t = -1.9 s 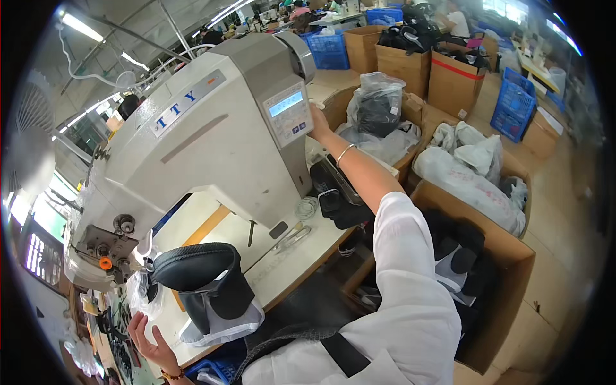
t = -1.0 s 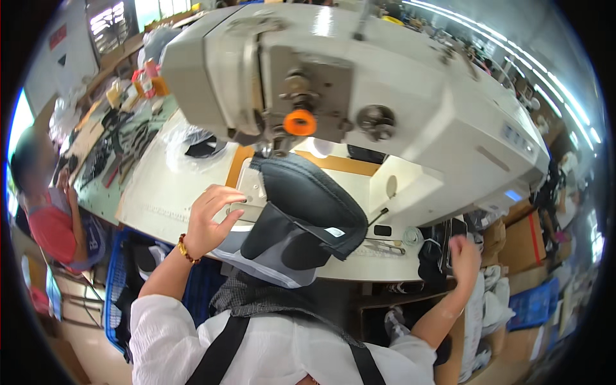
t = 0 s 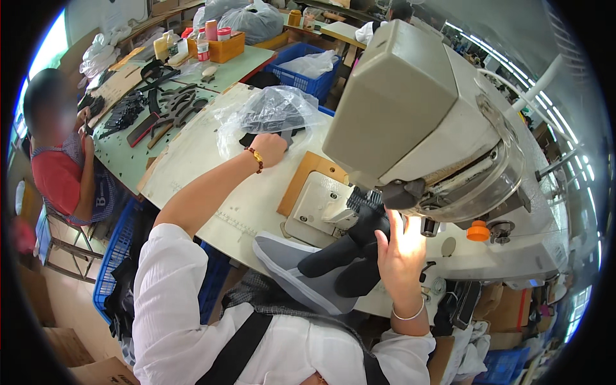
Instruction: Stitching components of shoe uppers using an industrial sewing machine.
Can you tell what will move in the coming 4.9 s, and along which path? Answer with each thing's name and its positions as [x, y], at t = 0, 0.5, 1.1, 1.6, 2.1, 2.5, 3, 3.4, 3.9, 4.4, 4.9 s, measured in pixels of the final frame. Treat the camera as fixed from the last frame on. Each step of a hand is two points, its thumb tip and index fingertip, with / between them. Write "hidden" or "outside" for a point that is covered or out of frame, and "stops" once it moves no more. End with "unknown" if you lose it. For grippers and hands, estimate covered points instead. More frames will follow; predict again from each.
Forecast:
black and grey boot upper: [345, 260] [357, 260] [355, 262] [355, 262] [345, 268] [339, 270] [340, 276] [337, 278] [341, 278] [332, 280] [333, 279]
black fabric panel with grey strip: hidden [259, 149] [291, 188] [290, 244] [349, 247] [344, 253] [351, 250] [344, 248] stops
black fabric panel with grey strip: hidden [257, 157] [240, 176] [258, 195] stops
left hand: [279, 154]/[273, 151] [259, 144]/[264, 138] [245, 164]/[246, 159] [285, 241]/[306, 233] [344, 229]/[359, 220] [341, 228]/[348, 221] [333, 224]/[345, 217] [318, 225]/[341, 218] [339, 225]/[352, 219] [335, 223]/[336, 220] [336, 228]/[337, 223]
right hand: [377, 234]/[389, 209] [305, 280]/[306, 246] [312, 200]/[297, 189] [287, 304]/[268, 289] [380, 227]/[387, 218] [371, 237]/[378, 227] [374, 246]/[374, 221] [377, 245]/[382, 231] [375, 245]/[378, 243] [367, 270]/[373, 265] [371, 261]/[374, 255]

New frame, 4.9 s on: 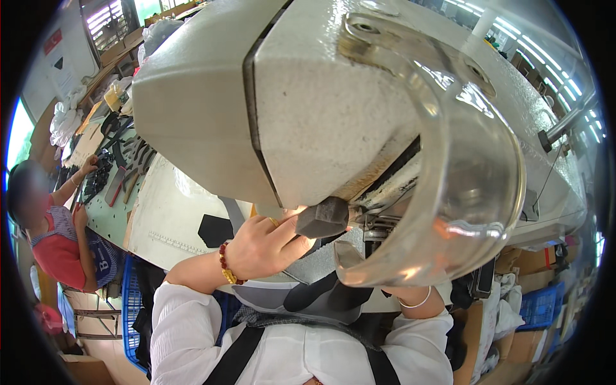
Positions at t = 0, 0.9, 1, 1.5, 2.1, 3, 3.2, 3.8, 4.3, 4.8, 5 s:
black and grey boot upper: [318, 292] [318, 291] [317, 290] [320, 288] [326, 276] [308, 274] [315, 271] [324, 273] [326, 279] [329, 280] [323, 273]
black fabric panel with grey strip: [316, 263] [317, 261] [316, 262] [318, 258] [329, 234] [302, 231] [302, 244] [284, 232] [295, 275] [295, 282] [296, 265]
right hand: [353, 265]/[353, 260] [353, 260]/[357, 260] [352, 263]/[358, 261] [345, 255]/[347, 247] [352, 238]/[359, 227] [339, 267]/[337, 260] [330, 290]/[325, 285] [349, 239]/[342, 211] [348, 234]/[344, 226] [363, 244]/[346, 232] [364, 226]/[357, 217]

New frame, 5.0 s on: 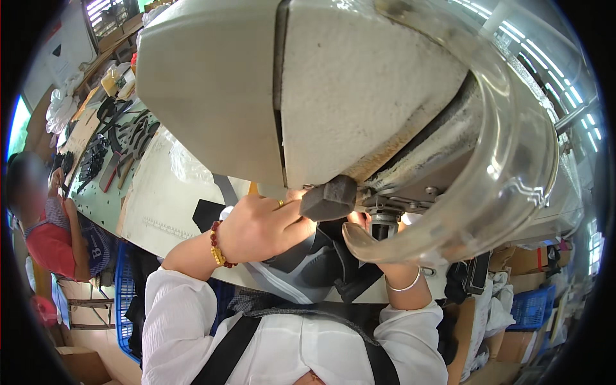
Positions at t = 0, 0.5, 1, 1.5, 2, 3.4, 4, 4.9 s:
black and grey boot upper: [320, 262] [313, 258] [319, 260] [309, 245] [350, 223] [381, 249] [382, 265] [389, 260]
black fabric panel with grey strip: [294, 252] [283, 228] [290, 257] [289, 236] [288, 204] [285, 237] [284, 247] [304, 243]
left hand: [298, 223]/[300, 221] [270, 208]/[295, 194] [292, 229]/[301, 220] [286, 210]/[297, 205] [303, 242]/[307, 219] [281, 213]/[297, 205] [278, 223]/[304, 212] [284, 215]/[295, 210]
right hand: [361, 215]/[355, 206] [347, 239]/[345, 225] [350, 218]/[351, 205] [342, 209]/[342, 197] [337, 243]/[322, 201] [316, 255]/[323, 249] [316, 252]/[320, 255] [331, 243]/[324, 211]

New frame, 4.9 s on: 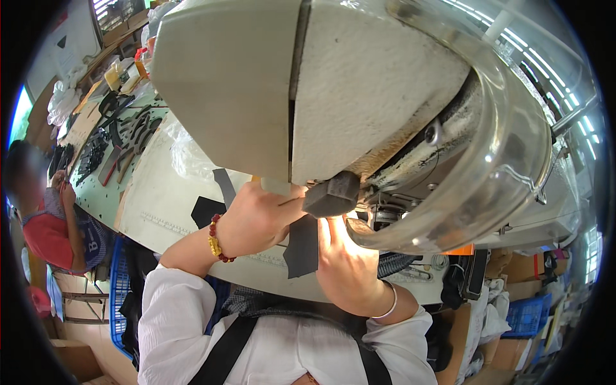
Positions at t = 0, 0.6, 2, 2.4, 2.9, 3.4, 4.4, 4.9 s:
black and grey boot upper: [387, 262] [362, 231] [366, 230] [370, 235] [382, 231] [384, 239] [391, 245] [393, 253]
black fabric panel with grey strip: [303, 243] [305, 213] [287, 222] [286, 221] [269, 207] [274, 210] [281, 223] [296, 240]
left hand: [283, 214]/[295, 209] [314, 269]/[317, 237] [302, 200]/[312, 193] [296, 193]/[300, 179] [291, 196]/[289, 183] [295, 192]/[296, 183] [297, 212]/[302, 198] [290, 216]/[305, 206]
right hand: [329, 243]/[324, 212] [341, 237]/[338, 226] [323, 239]/[327, 234] [321, 233]/[324, 232] [323, 235]/[328, 236] [315, 236]/[321, 236] [312, 238]/[316, 236] [310, 241]/[310, 234]

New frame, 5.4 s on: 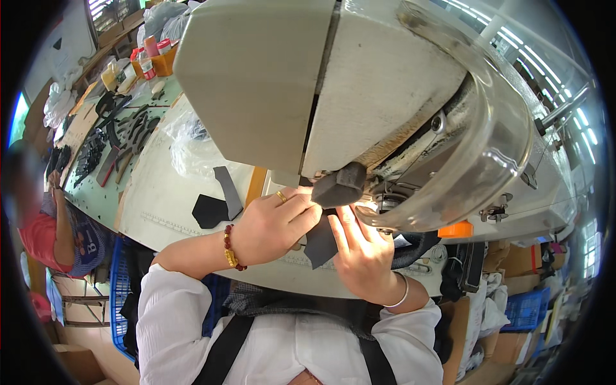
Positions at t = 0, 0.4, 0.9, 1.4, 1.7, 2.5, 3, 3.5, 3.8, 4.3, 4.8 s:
black and grey boot upper: [399, 246] [401, 251] [334, 234] [320, 224] [318, 218] [340, 230] [315, 229] [328, 251] [330, 252] [337, 236] [333, 234]
black fabric panel with grey strip: [321, 239] [320, 238] [308, 244] [278, 223] [283, 230] [300, 235] [279, 217] [304, 241] [305, 244] [303, 251] [305, 245]
left hand: [302, 221]/[312, 210] [306, 219]/[311, 210] [299, 215]/[305, 209] [294, 202]/[295, 187] [289, 198]/[290, 189] [300, 211]/[301, 210] [285, 210]/[303, 194] [292, 213]/[310, 208] [297, 217]/[310, 211] [303, 222]/[310, 220] [301, 215]/[306, 216]
right hand: [341, 243]/[334, 216] [345, 237]/[335, 211] [345, 241]/[343, 228] [338, 234]/[341, 229] [342, 228]/[344, 217] [382, 223]/[359, 215] [342, 224]/[333, 224] [341, 237]/[338, 235] [337, 238]/[332, 232] [342, 222]/[351, 205] [346, 225]/[351, 209]

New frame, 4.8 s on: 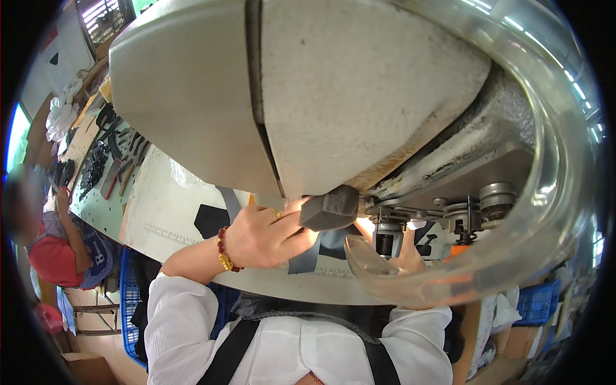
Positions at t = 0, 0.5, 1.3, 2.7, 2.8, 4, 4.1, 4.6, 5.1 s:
black and grey boot upper: [335, 244] [342, 232] [324, 238] [355, 223] [355, 223] hidden hidden hidden hidden
black fabric panel with grey strip: [306, 256] [305, 242] [301, 234] [330, 241] [331, 241] hidden hidden hidden hidden
left hand: [302, 225]/[307, 226] [297, 220]/[299, 214] [294, 213]/[299, 211] [299, 240]/[305, 237] [299, 240]/[305, 237] [287, 210]/[289, 211] [289, 205]/[289, 210] [287, 198]/[284, 205] [300, 197]/[300, 200]
right hand: [349, 234]/[353, 217] [352, 233]/[352, 217] [349, 223]/[334, 223] [363, 215]/[358, 208] [365, 214]/[360, 208] [363, 212]/[360, 206] [364, 210]/[361, 204] [366, 201]/[364, 195] [371, 192]/[369, 188]

